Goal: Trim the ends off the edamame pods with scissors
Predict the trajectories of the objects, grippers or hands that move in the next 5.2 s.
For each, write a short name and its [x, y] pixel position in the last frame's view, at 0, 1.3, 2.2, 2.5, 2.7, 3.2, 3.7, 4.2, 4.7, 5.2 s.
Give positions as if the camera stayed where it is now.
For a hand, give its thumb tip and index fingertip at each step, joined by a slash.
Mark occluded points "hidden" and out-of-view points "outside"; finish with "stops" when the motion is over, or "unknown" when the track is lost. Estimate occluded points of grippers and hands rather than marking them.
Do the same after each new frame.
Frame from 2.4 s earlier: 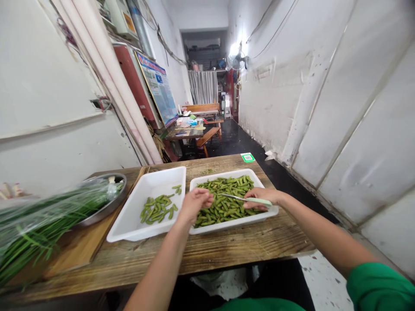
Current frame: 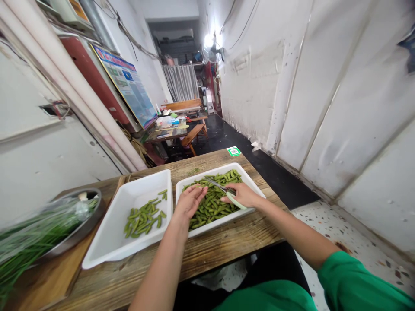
scissors with pale green handles: [226, 193] [233, 228] [239, 221] [238, 221] [239, 221] [238, 226] [236, 226] [235, 223] stops
green edamame pod: [203, 189] [215, 209] hidden hidden hidden hidden hidden hidden hidden hidden
green edamame pod: hidden hidden hidden hidden [214, 201] [209, 206] [217, 210] [208, 198] [219, 208] [221, 209]
left hand: [204, 188]/[199, 186] [218, 207]/[213, 205] [194, 203]/[198, 195] [216, 202]/[219, 202] [217, 200]/[220, 202] [212, 203]/[214, 210] [221, 208]/[221, 215] [214, 198]/[212, 198] [219, 201]/[213, 207] [224, 204]/[218, 209]
right hand: [222, 201]/[224, 192] [222, 231]/[231, 239] [240, 214]/[231, 226] [237, 218]/[231, 228] [235, 221]/[232, 230] [230, 225]/[235, 237] [228, 228]/[236, 237] [231, 221]/[230, 230] stops

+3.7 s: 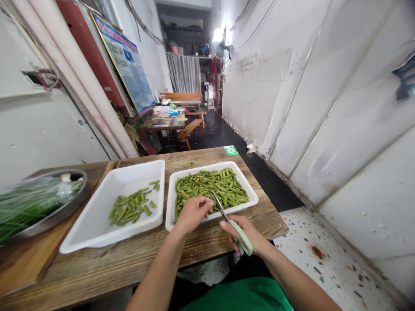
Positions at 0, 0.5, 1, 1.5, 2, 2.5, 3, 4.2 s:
green edamame pod: [211, 205] [204, 192] [213, 203] [216, 204] hidden hidden hidden hidden
left hand: [215, 203]/[214, 210] [210, 192]/[207, 192] [214, 197]/[208, 202] [219, 200]/[213, 204] [176, 192]/[175, 187] [211, 196]/[213, 200] [215, 196]/[215, 205] [215, 195]/[212, 195]
right hand: [221, 223]/[227, 233] [225, 216]/[222, 225] [224, 218]/[220, 226] [223, 217]/[221, 227] [230, 211]/[222, 221] [231, 214]/[224, 222] [225, 219]/[225, 228] [226, 215]/[219, 224]

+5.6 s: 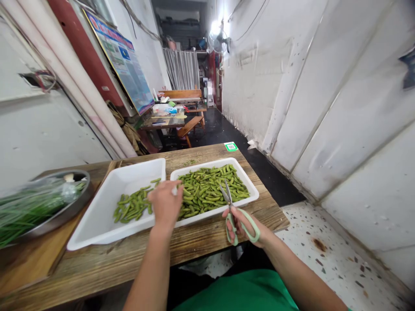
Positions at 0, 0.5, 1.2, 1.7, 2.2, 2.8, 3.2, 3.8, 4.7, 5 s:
green edamame pod: hidden hidden [211, 197] [208, 194] [206, 186] [214, 191] [216, 196] hidden hidden hidden
left hand: [182, 187]/[182, 184] [214, 197]/[215, 199] [214, 197]/[217, 197] [212, 194]/[216, 191] [207, 185]/[204, 186] [213, 190]/[204, 198] [217, 193]/[208, 201] [198, 187]/[199, 186] [220, 197]/[218, 197] [218, 196]/[215, 196]
right hand: [232, 207]/[224, 215] [230, 210]/[225, 217] [224, 218]/[230, 227] [225, 214]/[227, 221] [225, 213]/[222, 223] [223, 212]/[222, 221] [224, 210]/[222, 220] [231, 206]/[224, 215] [225, 215]/[230, 223] [223, 217]/[229, 224]

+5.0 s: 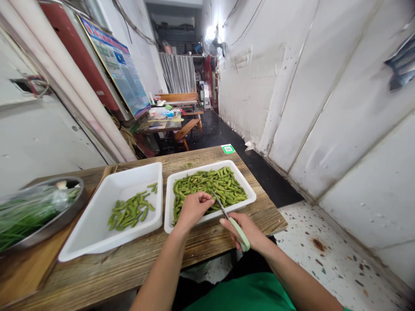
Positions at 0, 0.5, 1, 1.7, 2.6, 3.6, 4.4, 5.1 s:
green edamame pod: [213, 199] [208, 190] [211, 197] [153, 186] hidden hidden hidden hidden
green edamame pod: hidden hidden hidden hidden [205, 201] [202, 192] [199, 192] [106, 232]
left hand: [215, 200]/[213, 200] [212, 192]/[208, 190] [216, 196]/[211, 196] [170, 191]/[166, 185] [207, 204]/[209, 202] [209, 193]/[205, 193] [197, 191]/[193, 191] [200, 202]/[202, 202]

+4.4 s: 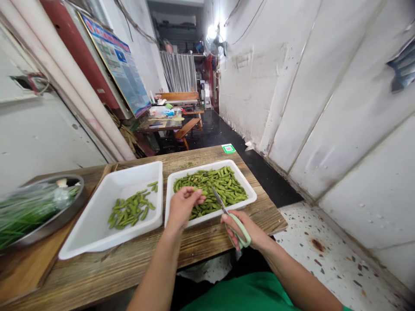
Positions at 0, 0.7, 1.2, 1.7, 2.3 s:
green edamame pod: [200, 191] [106, 230] stops
left hand: [198, 190]/[194, 190] [200, 201]/[202, 201] [209, 194]/[210, 199] [214, 197]/[214, 203] [208, 191]/[204, 191]

